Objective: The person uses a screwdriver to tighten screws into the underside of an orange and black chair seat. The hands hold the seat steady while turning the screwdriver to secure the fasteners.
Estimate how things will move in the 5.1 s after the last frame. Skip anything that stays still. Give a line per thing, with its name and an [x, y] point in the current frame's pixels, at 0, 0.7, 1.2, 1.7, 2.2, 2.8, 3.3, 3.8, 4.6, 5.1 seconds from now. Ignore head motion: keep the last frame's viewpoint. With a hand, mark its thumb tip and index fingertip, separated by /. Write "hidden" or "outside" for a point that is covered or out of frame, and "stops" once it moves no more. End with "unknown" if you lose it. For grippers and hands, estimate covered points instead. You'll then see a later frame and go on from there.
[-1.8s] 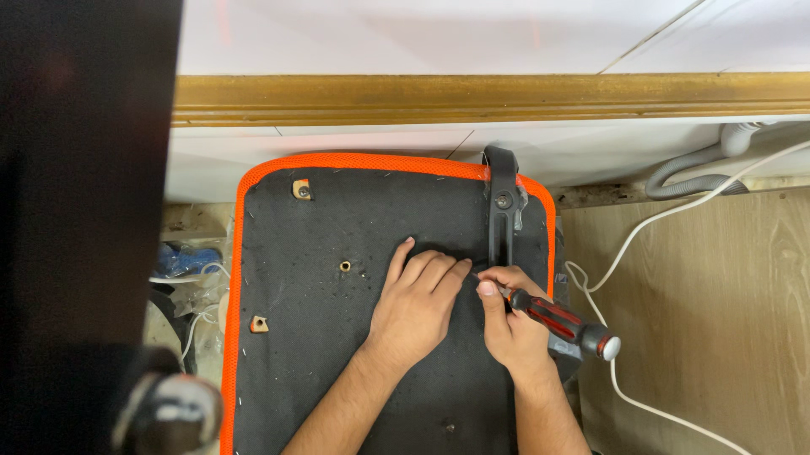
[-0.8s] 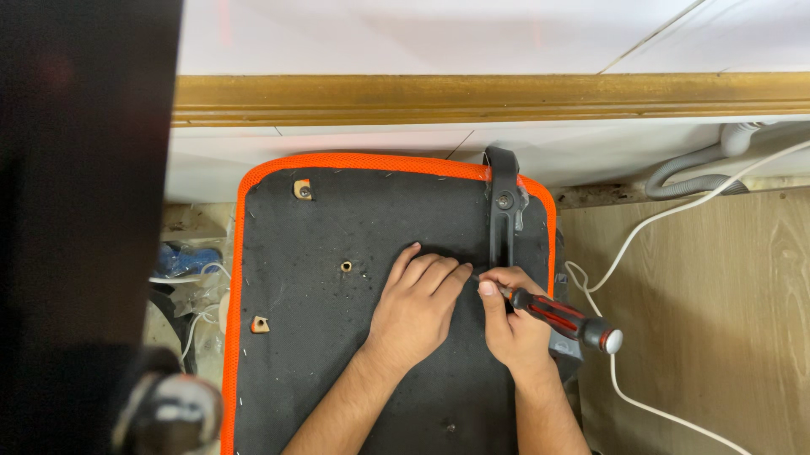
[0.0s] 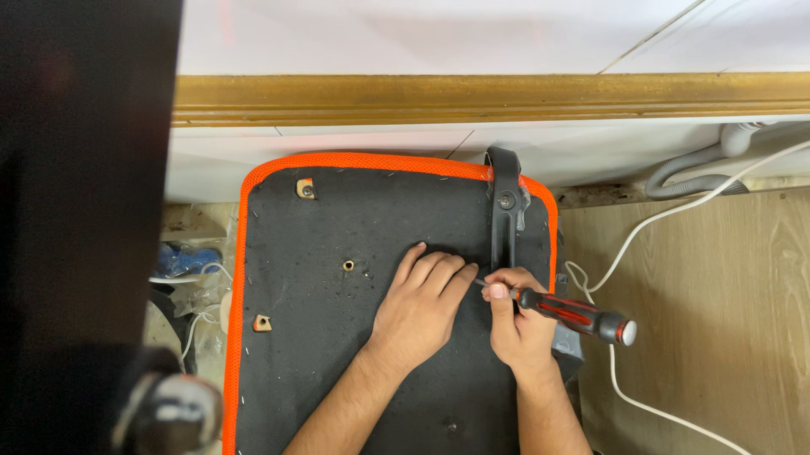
red and black screwdriver: [558, 308] [553, 298] [560, 289] [530, 323] [527, 296] [510, 279] [521, 293] [515, 288] [515, 277] [496, 296]
right hand: [494, 283]/[490, 281] [493, 283]/[497, 290] [498, 276]/[496, 281] [476, 280]/[482, 277] [476, 274]/[476, 272] [467, 272]/[474, 260] [469, 280]/[490, 252] [475, 279]/[496, 246] [472, 272]/[492, 244] [472, 281]/[504, 246]

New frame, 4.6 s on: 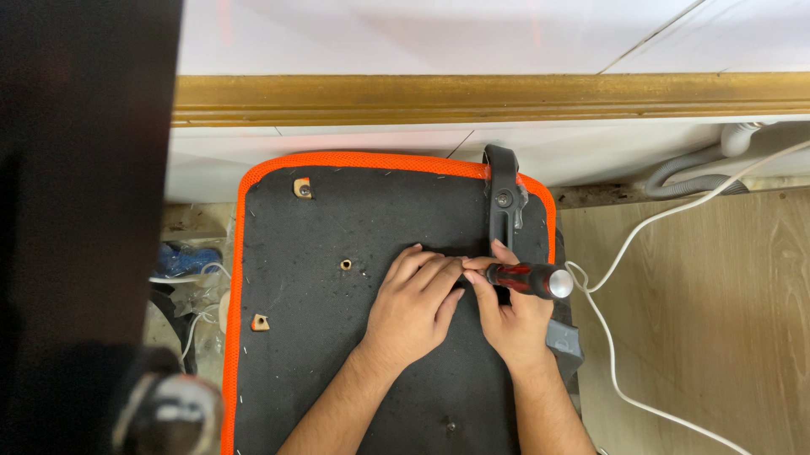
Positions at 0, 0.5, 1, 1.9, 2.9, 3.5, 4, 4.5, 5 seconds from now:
red and black screwdriver: [514, 277] [495, 296] [506, 284] [508, 283] [520, 280] [508, 279] [514, 286] [515, 275] [507, 286]
right hand: [471, 271]/[491, 244] [471, 281]/[502, 245] [474, 276]/[490, 247] [471, 275]/[492, 252] [479, 272]/[484, 252] [479, 278]/[490, 256] [477, 277]/[493, 246] [481, 274]/[489, 264] [477, 279]/[496, 254]

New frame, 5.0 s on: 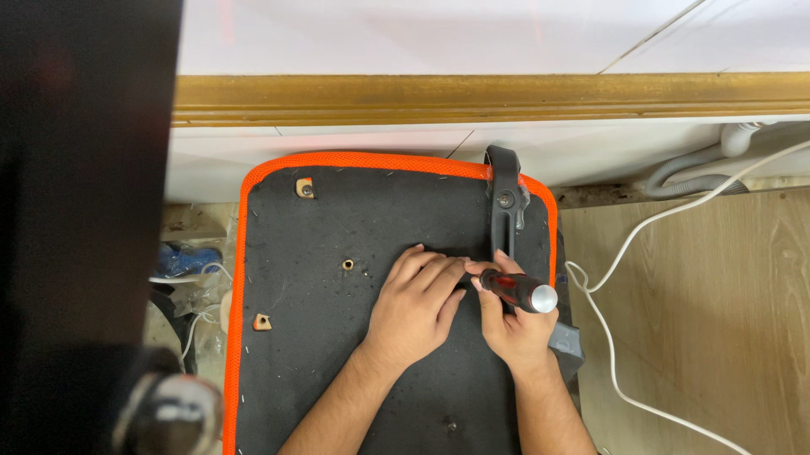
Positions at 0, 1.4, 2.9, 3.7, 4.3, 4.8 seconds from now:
left hand: [462, 292]/[464, 263] [465, 312]/[467, 268] [461, 314]/[461, 268] stops

